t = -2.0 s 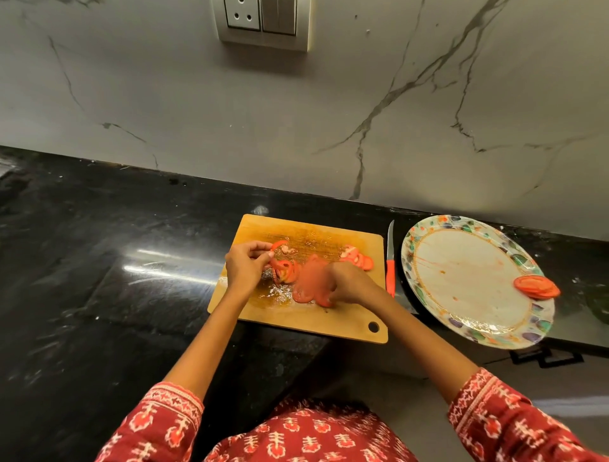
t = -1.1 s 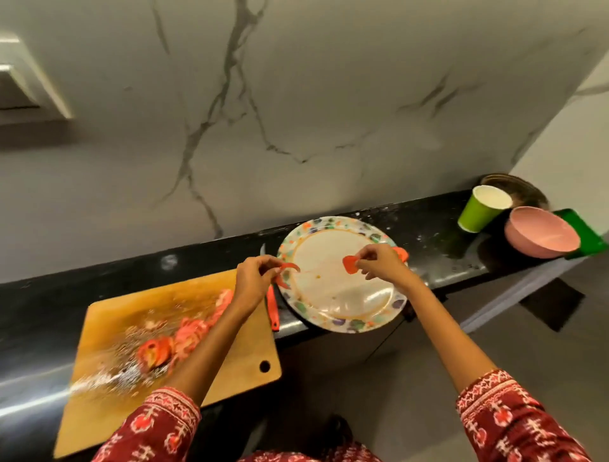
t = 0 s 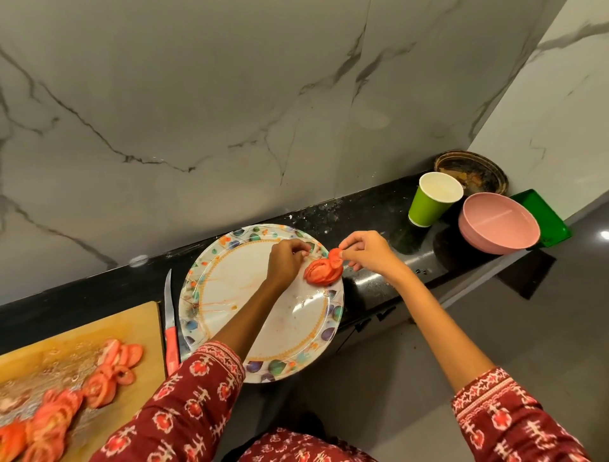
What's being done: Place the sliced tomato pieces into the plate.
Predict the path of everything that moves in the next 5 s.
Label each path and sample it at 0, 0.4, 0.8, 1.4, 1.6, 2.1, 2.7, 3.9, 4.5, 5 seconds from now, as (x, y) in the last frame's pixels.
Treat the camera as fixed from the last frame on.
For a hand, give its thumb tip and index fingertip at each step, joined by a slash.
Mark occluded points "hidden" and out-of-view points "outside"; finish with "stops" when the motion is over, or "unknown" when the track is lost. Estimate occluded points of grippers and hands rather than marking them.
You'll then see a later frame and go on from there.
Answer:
tomato slice: (335, 257) (315, 265) (318, 270) hidden hidden hidden hidden hidden hidden hidden
small tomato end slice: hidden hidden hidden hidden hidden hidden (56, 380) outside outside (151, 333)
tomato slice: hidden hidden hidden hidden hidden hidden hidden hidden (48, 411) (192, 321)
left hand: (302, 252)/(308, 247) (302, 269)/(303, 260) (298, 273)/(301, 261) (174, 319)/(174, 306) (77, 379)/(70, 359) outside (10, 428)/(7, 402) outside outside (139, 336)/(141, 335)
right hand: (341, 255)/(340, 250) (317, 259)/(316, 261) (328, 245)/(324, 251) (232, 290)/(229, 288) (172, 322)/(169, 320) (136, 344)/(144, 336) (66, 376)/(61, 368) (36, 417)/(32, 404) (50, 404)/(50, 404) (199, 312)/(197, 312)

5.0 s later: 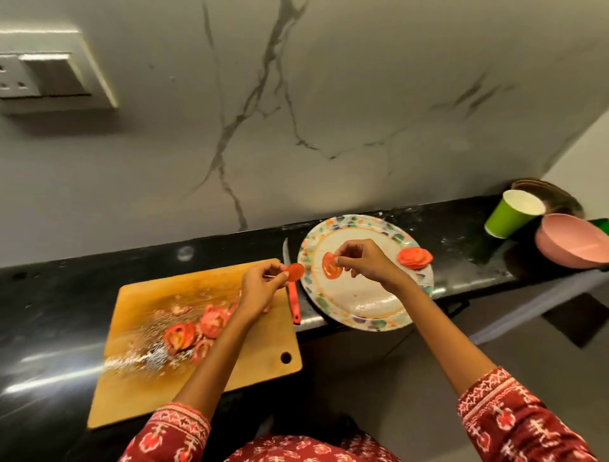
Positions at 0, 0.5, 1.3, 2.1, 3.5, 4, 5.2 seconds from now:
small tomato end slice: (295, 272) (381, 253) (393, 262) stops
tomato slice: (331, 266) (420, 241) (414, 255) hidden hidden hidden hidden
left hand: (286, 273)/(287, 272) (375, 251)/(375, 248) (388, 252)/(388, 249) (404, 266)/(393, 249) (384, 268)/(373, 252) (255, 295)/(251, 283) (184, 323)/(179, 310)
right hand: (336, 261)/(335, 261) (422, 240)/(421, 240) (428, 240)/(424, 243) (417, 267)/(405, 252) (409, 253)/(401, 237) (305, 279)/(297, 270) (196, 293)/(197, 292)

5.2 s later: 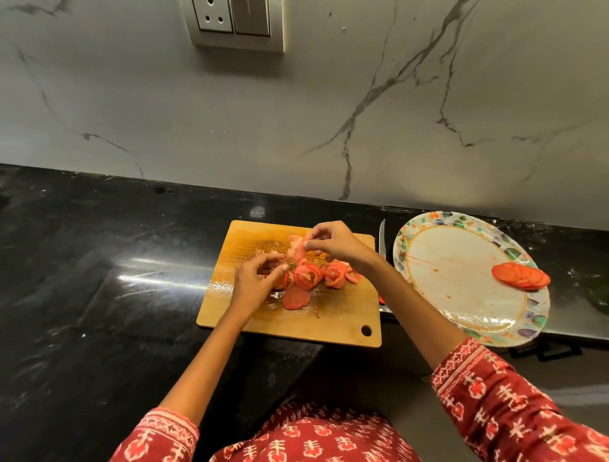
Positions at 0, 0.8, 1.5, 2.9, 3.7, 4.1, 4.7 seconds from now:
pale tomato slice: (297, 249) (260, 257) (243, 271) (455, 255) (495, 260) (501, 272) (504, 267)
tomato slice: hidden hidden (273, 276) (520, 255) (523, 263) hidden hidden
left hand: (285, 267)/(283, 254) (258, 261)/(257, 255) (237, 273)/(236, 264) (443, 255)/(446, 248) (483, 258)/(487, 253) (498, 275)/(491, 260) (504, 281)/(494, 255)
right hand: (303, 244)/(303, 243) (303, 275)/(300, 256) (274, 285)/(281, 274) (529, 261)/(525, 251) (533, 260)/(528, 251) (522, 266)/(512, 263) (506, 280)/(503, 255)

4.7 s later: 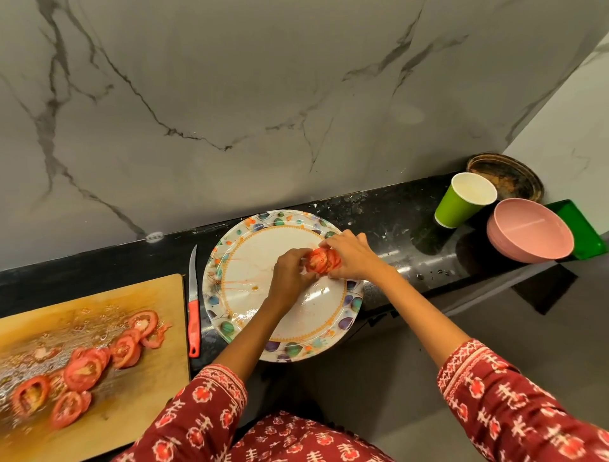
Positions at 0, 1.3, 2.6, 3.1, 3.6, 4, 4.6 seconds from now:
tomato ring slice: hidden (143, 322) (143, 322) (143, 322) (138, 323) (93, 333) (27, 370)
left hand: (322, 273)/(310, 247) (325, 274)/(313, 241) (135, 332)/(128, 310) (10, 403)/(3, 377) (4, 404)/outside (8, 395)/(6, 370) (20, 394)/(26, 388)
right hand: (324, 271)/(319, 244) (354, 267)/(349, 232) (190, 315)/(184, 292) (124, 340)/(131, 316) (140, 344)/(133, 338) (85, 346)/(77, 336) (18, 385)/(39, 343)

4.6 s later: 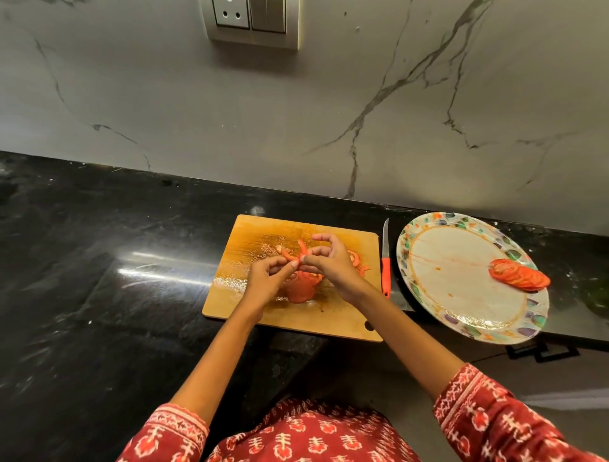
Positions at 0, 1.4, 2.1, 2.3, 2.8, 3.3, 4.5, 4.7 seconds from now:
tomato ring slice: (294, 252) (253, 267) (262, 256) (291, 249) (386, 246) (449, 267) (486, 267) hidden
seedy tomato slice: hidden (274, 273) (295, 264) (325, 254) (440, 255) (503, 266) (497, 271) hidden
left hand: (295, 264)/(298, 263) (249, 260)/(253, 261) (257, 255)/(264, 243) (286, 248)/(293, 238) (381, 241)/(393, 237) (447, 259)/(457, 263) (499, 281)/(497, 250) (501, 281)/(500, 252)
right hand: (300, 257)/(310, 237) (279, 259)/(274, 250) (300, 255)/(299, 250) (331, 250)/(329, 244) (452, 253)/(452, 249) (516, 263)/(515, 258) (533, 271)/(526, 256) (515, 287)/(516, 259)

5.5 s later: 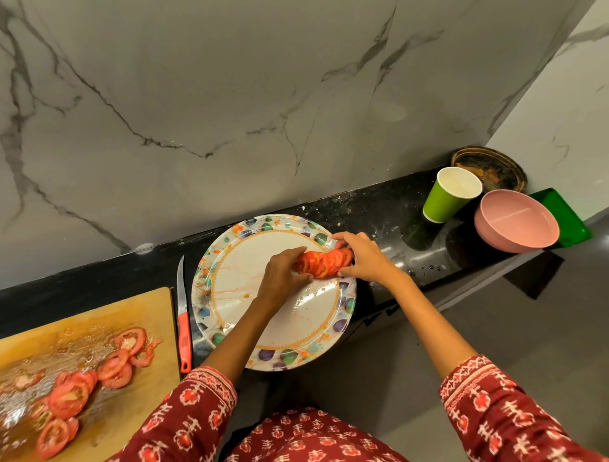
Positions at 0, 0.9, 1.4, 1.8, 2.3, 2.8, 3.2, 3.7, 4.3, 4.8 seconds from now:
small tomato ring: hidden hidden (109, 371) (108, 371) (4, 408) outside outside outside (119, 357) (219, 304)
round tomato slice: (118, 377) (118, 377) (118, 377) (118, 377) (118, 377) (118, 377) (112, 373) (97, 374) (188, 318) (295, 262)
left hand: (315, 276)/(304, 245) (237, 286)/(229, 262) (44, 412)/(40, 388) outside (27, 425)/(39, 409) outside outside outside (112, 353)/(119, 339) (214, 301)/(218, 289)
right hand: (336, 274)/(331, 237) (309, 256)/(294, 242) (150, 336)/(138, 327) (108, 364)/(114, 347) (22, 401)/(31, 387) (63, 366)/(71, 363) (117, 370)/(124, 358) (103, 367)/(99, 368) (189, 317)/(196, 308) (297, 259)/(300, 255)

